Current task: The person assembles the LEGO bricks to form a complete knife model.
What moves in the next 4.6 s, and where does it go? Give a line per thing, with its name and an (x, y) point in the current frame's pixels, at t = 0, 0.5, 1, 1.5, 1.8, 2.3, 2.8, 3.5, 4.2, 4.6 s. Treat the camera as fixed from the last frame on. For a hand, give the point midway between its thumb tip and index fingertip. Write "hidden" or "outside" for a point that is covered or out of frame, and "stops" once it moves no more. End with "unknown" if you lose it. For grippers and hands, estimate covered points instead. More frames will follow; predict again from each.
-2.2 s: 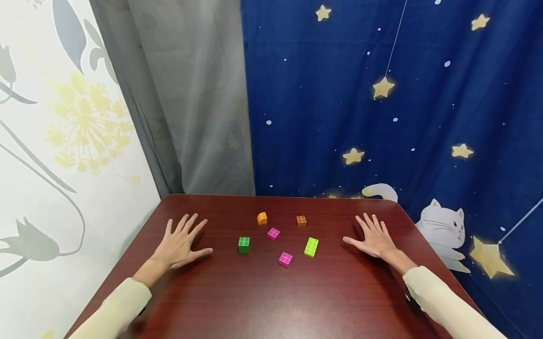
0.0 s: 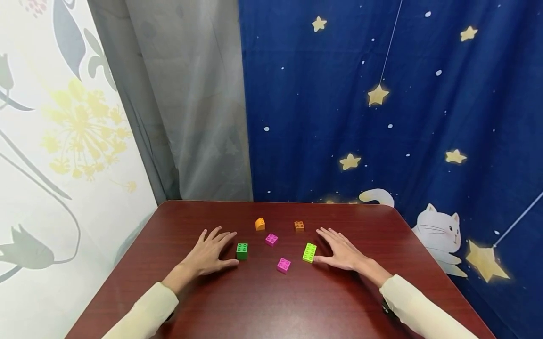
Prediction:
lime green long brick: (310, 252) (310, 252) (309, 252) (310, 255) (310, 256) (308, 252) (299, 241) (281, 240) (261, 243) (253, 246)
left hand: (232, 248) (235, 250) (238, 251) (239, 252) stops
right hand: (311, 245) (305, 250) (303, 253) (305, 256) (305, 259) (303, 254) (293, 244) (274, 242) (253, 245) (246, 248)

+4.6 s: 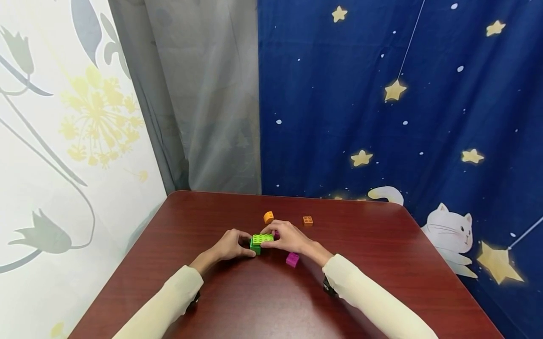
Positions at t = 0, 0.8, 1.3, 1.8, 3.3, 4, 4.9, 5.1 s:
right hand: (256, 241) (249, 243) (248, 243) (249, 243) (267, 241) (285, 250) (287, 257) (287, 257)

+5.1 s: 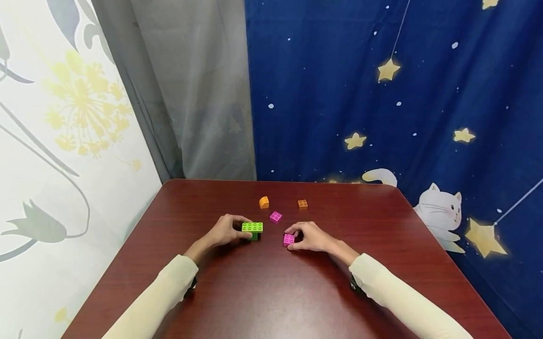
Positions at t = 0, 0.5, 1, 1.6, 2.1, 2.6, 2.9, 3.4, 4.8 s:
pink square brick: (289, 240) (286, 235) (272, 221) (258, 221) (253, 222) stops
right hand: (282, 241) (278, 237) (265, 224) (250, 222) (245, 224) (244, 225) (243, 226) (244, 226) (247, 222)

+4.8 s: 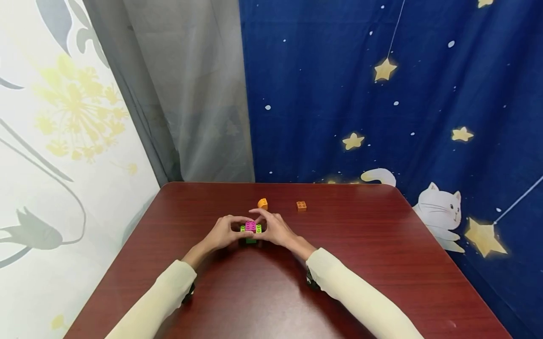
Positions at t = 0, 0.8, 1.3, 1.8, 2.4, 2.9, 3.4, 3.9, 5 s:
pink square brick: hidden (274, 219) (274, 218) (276, 217) (277, 217) (267, 219) (255, 219) (250, 221) (250, 224)
right hand: (246, 225) (268, 218) (268, 219) (270, 220) (271, 220) (260, 221) (248, 222) (244, 224) (243, 227)

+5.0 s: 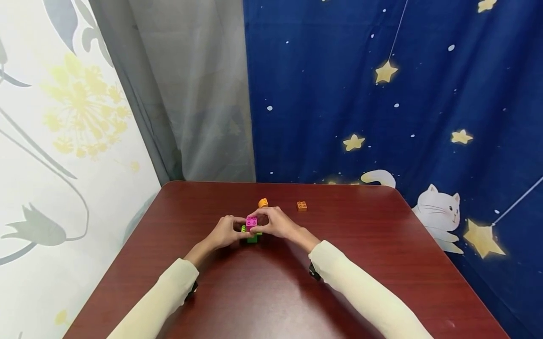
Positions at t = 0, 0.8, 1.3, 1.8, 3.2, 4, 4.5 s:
right hand: (244, 225) (245, 226) (245, 221) (246, 223) (296, 202) (295, 206) (289, 210)

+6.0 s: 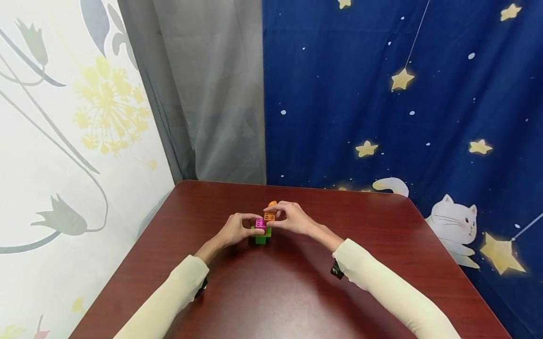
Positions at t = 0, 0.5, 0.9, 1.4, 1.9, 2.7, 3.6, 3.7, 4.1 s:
right hand: (262, 219) (253, 221) (253, 221) (253, 221) (253, 222) (255, 215) (258, 219) (261, 218) (272, 207)

